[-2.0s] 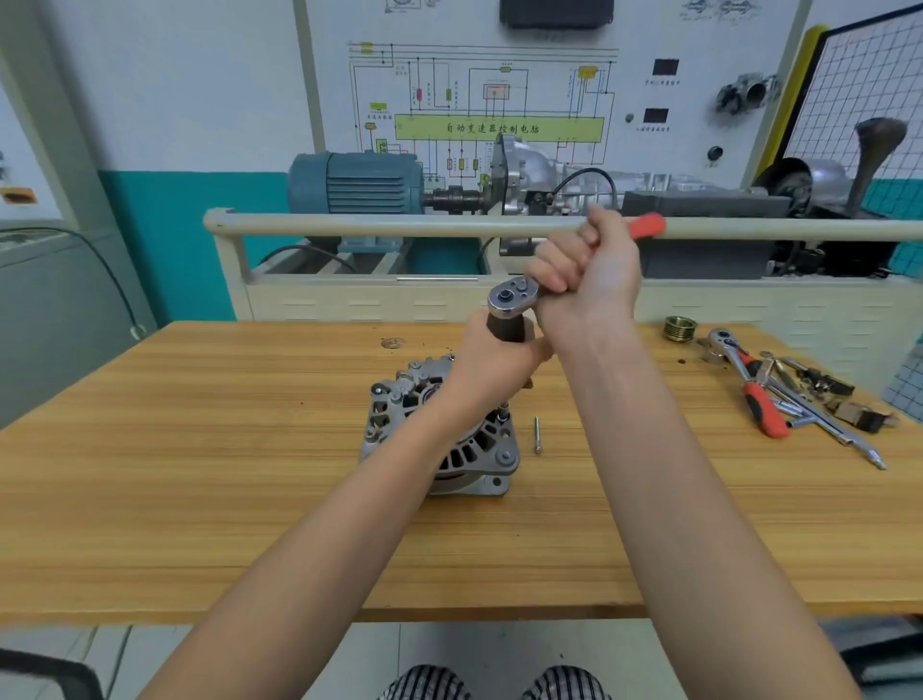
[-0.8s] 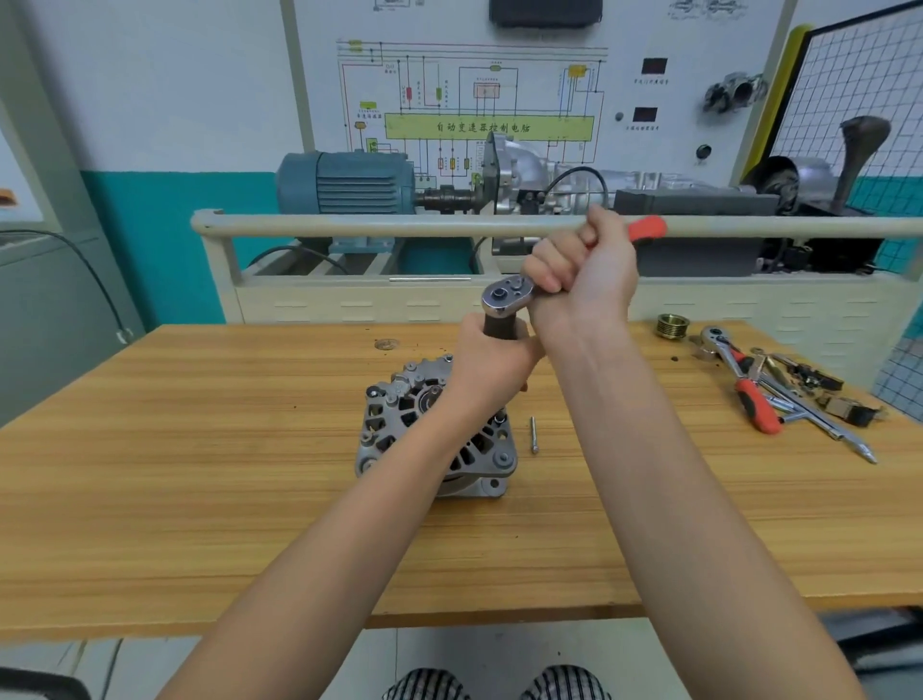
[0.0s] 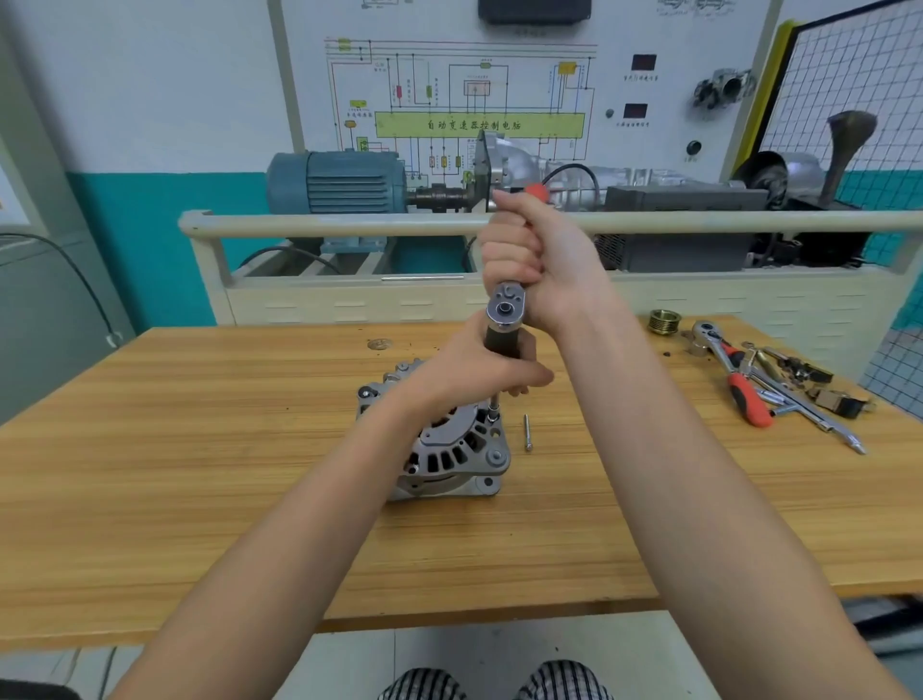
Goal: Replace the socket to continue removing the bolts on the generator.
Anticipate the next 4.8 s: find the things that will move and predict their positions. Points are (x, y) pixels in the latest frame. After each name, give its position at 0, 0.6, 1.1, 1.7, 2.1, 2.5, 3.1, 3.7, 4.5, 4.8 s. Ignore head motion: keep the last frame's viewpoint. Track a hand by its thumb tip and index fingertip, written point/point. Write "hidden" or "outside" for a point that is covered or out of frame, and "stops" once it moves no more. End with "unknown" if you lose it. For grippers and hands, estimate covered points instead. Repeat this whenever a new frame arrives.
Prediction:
red-handled ratchet wrench with socket extension: (505, 309) (519, 314) (517, 306) (513, 304) (505, 290) (524, 310) (518, 306) (508, 300) (509, 287) (524, 303)
left hand: (541, 371)/(517, 376) (556, 377)/(527, 385) (555, 365)/(530, 373) (547, 365)/(525, 375) (522, 338)/(518, 348) (554, 372)/(532, 372) (550, 364)/(527, 369) (543, 363)/(520, 365) (532, 336)/(522, 339) (556, 365)/(533, 369)
right hand: (497, 198)/(534, 225) (492, 201)/(530, 227) (512, 198)/(547, 224) (500, 199)/(537, 226) (572, 204)/(583, 237) (478, 201)/(521, 227) (484, 198)/(528, 227) (486, 195)/(528, 223) (546, 196)/(570, 225) (496, 196)/(533, 222)

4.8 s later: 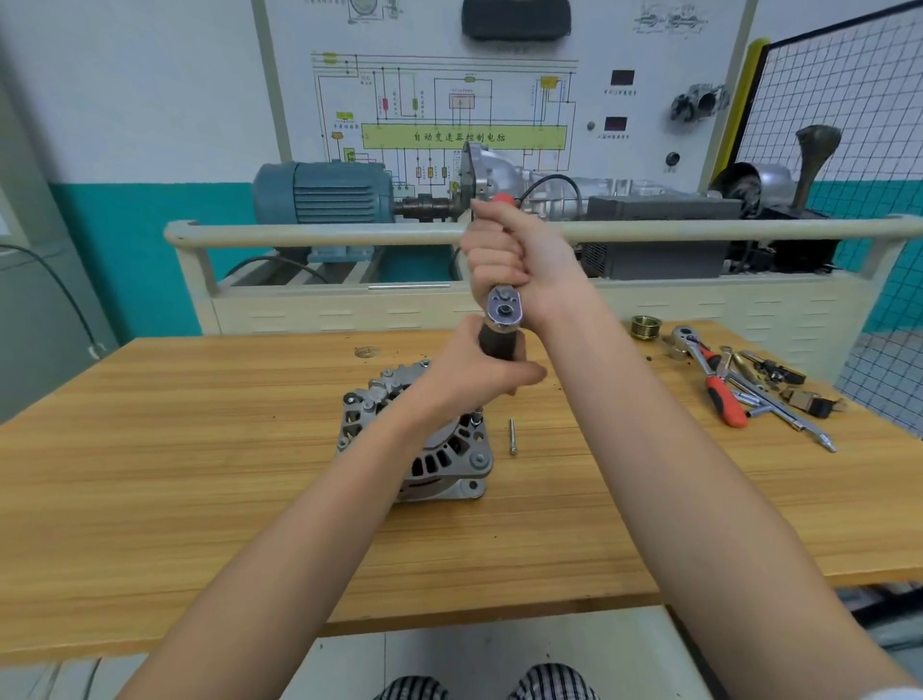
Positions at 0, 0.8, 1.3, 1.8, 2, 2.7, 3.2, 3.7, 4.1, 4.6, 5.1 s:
red-handled ratchet wrench with socket extension: (502, 309) (495, 310) (504, 313) (514, 314) (497, 308) (484, 300) (510, 313) (505, 309) (487, 305) (486, 299) (499, 310)
left hand: (534, 369)/(511, 372) (532, 363)/(508, 367) (539, 376)/(510, 381) (538, 375)/(514, 379) (526, 365)/(507, 363) (504, 346)/(503, 347) (535, 367)/(515, 366) (537, 372)/(506, 374) (514, 346)/(505, 356) (504, 345)/(503, 357) (525, 358)/(508, 359)
right hand: (473, 207)/(508, 232) (486, 207)/(517, 233) (470, 211)/(506, 234) (479, 210)/(509, 233) (495, 206)/(525, 236) (530, 209)/(543, 240) (480, 206)/(514, 232) (464, 211)/(498, 230) (535, 212)/(550, 244) (541, 212)/(551, 243) (483, 204)/(510, 231)

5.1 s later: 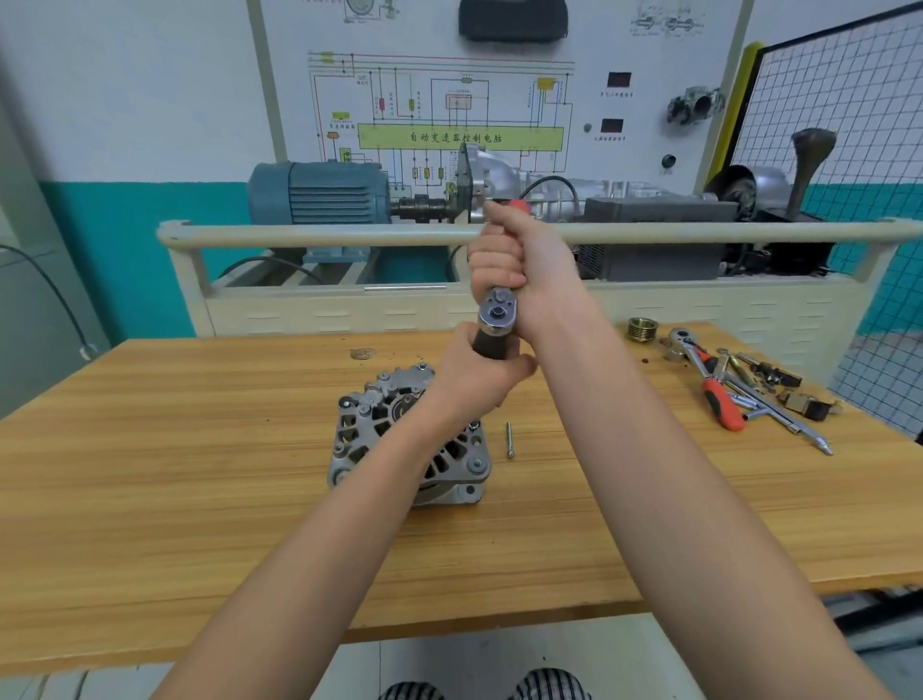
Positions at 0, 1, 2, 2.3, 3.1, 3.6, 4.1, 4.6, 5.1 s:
red-handled ratchet wrench with socket extension: (498, 313) (497, 311) (485, 295) (493, 306) (477, 305) (490, 319) (491, 313) (483, 305) (483, 301)
left hand: (523, 362)/(507, 363) (535, 369)/(510, 378) (505, 342)/(501, 354) (532, 369)/(506, 375) (513, 366)/(493, 369) (524, 383)/(500, 381) (533, 382)/(501, 386) (516, 364)/(500, 366) (499, 349)/(496, 356)
right hand: (481, 206)/(509, 233) (487, 209)/(517, 232) (554, 215)/(560, 243) (465, 208)/(498, 230) (484, 201)/(507, 231) (425, 213)/(464, 236) (443, 212)/(481, 231) (529, 210)/(543, 239) (548, 214)/(553, 246)

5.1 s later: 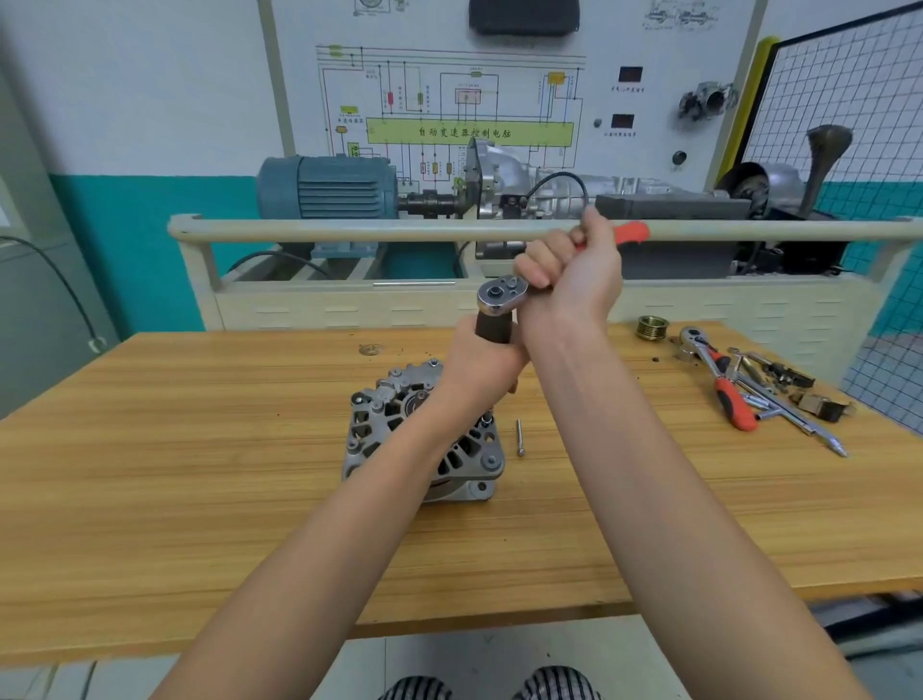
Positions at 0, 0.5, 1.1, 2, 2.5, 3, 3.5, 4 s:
red-handled ratchet wrench with socket extension: (500, 297) (504, 303) (506, 301) (506, 298) (498, 291) (496, 291) (522, 306) (504, 292)
left hand: (515, 346)/(513, 353) (538, 367)/(521, 370) (540, 365)/(519, 363) (544, 355)/(520, 355) (520, 343)/(520, 350) (533, 349)/(512, 346) (555, 371)/(530, 376) (539, 352)/(522, 355)
right hand: (568, 210)/(574, 242) (489, 198)/(520, 225) (489, 197)/(525, 224) (523, 198)/(547, 226) (583, 214)/(585, 246) (520, 191)/(540, 219) (454, 202)/(489, 223) (516, 198)/(546, 223)

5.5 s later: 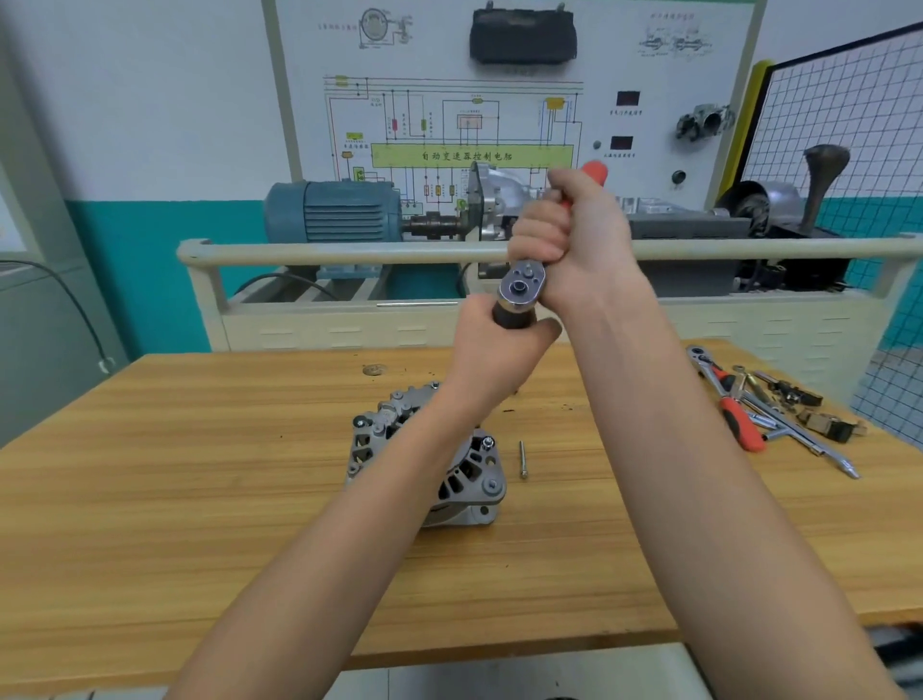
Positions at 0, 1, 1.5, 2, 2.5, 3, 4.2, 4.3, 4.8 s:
red-handled ratchet wrench with socket extension: (521, 286) (360, 351) (345, 366) (346, 359) (422, 329) (505, 315) (509, 325) (510, 322) (501, 321)
left hand: (543, 330)/(525, 344) (416, 352)/(380, 383) (398, 361)/(370, 394) (407, 356)/(376, 391) (474, 337)/(453, 364) (536, 350)/(514, 363) (529, 356)/(518, 368) (540, 366)/(524, 378) (528, 362)/(515, 376)
right hand: (539, 178)/(564, 207) (478, 457)/(482, 438) (489, 443)/(481, 440) (504, 423)/(495, 412) (472, 461)/(479, 430) (477, 453)/(479, 435) (640, 285)/(660, 343) (613, 262)/(648, 307) (597, 247)/(617, 283)

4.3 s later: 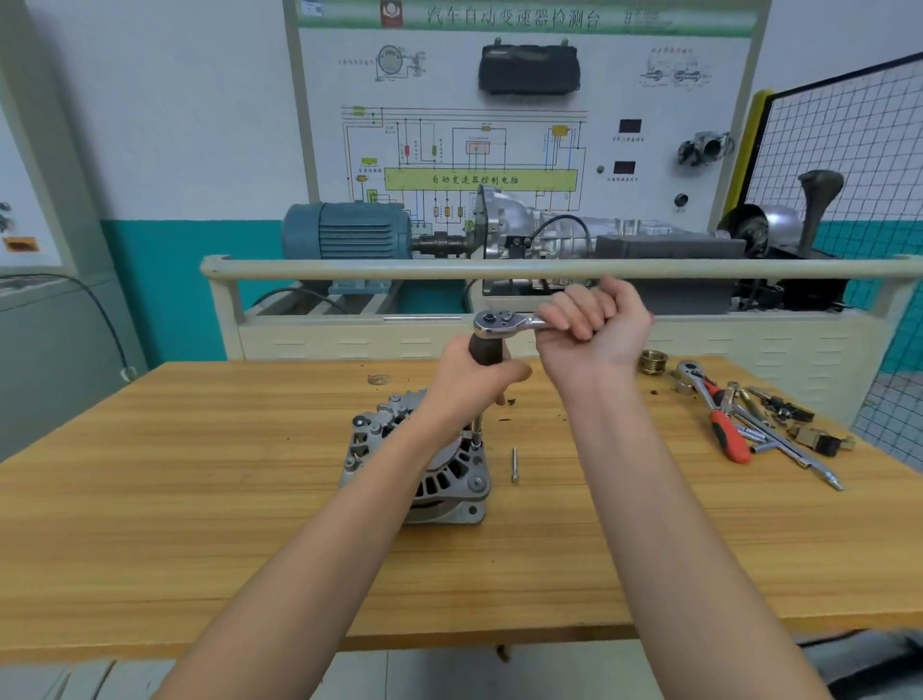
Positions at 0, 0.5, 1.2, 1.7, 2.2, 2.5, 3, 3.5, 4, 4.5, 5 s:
left hand: (523, 370)/(506, 379) (512, 365)/(496, 376) (512, 368)/(497, 378) (535, 385)/(506, 388) (519, 375)/(502, 381) (522, 387)/(495, 388) (537, 385)/(516, 391) (511, 354)/(498, 359) (516, 362)/(499, 364) (530, 371)/(501, 378) (524, 361)/(510, 366)
right hand: (584, 275)/(610, 314) (572, 262)/(586, 293) (570, 261)/(583, 291) (497, 241)/(532, 261) (559, 257)/(577, 286) (518, 244)/(544, 269) (502, 246)/(536, 264) (591, 271)/(594, 304) (573, 255)/(583, 281) (496, 233)/(529, 255) (556, 245)/(574, 274)

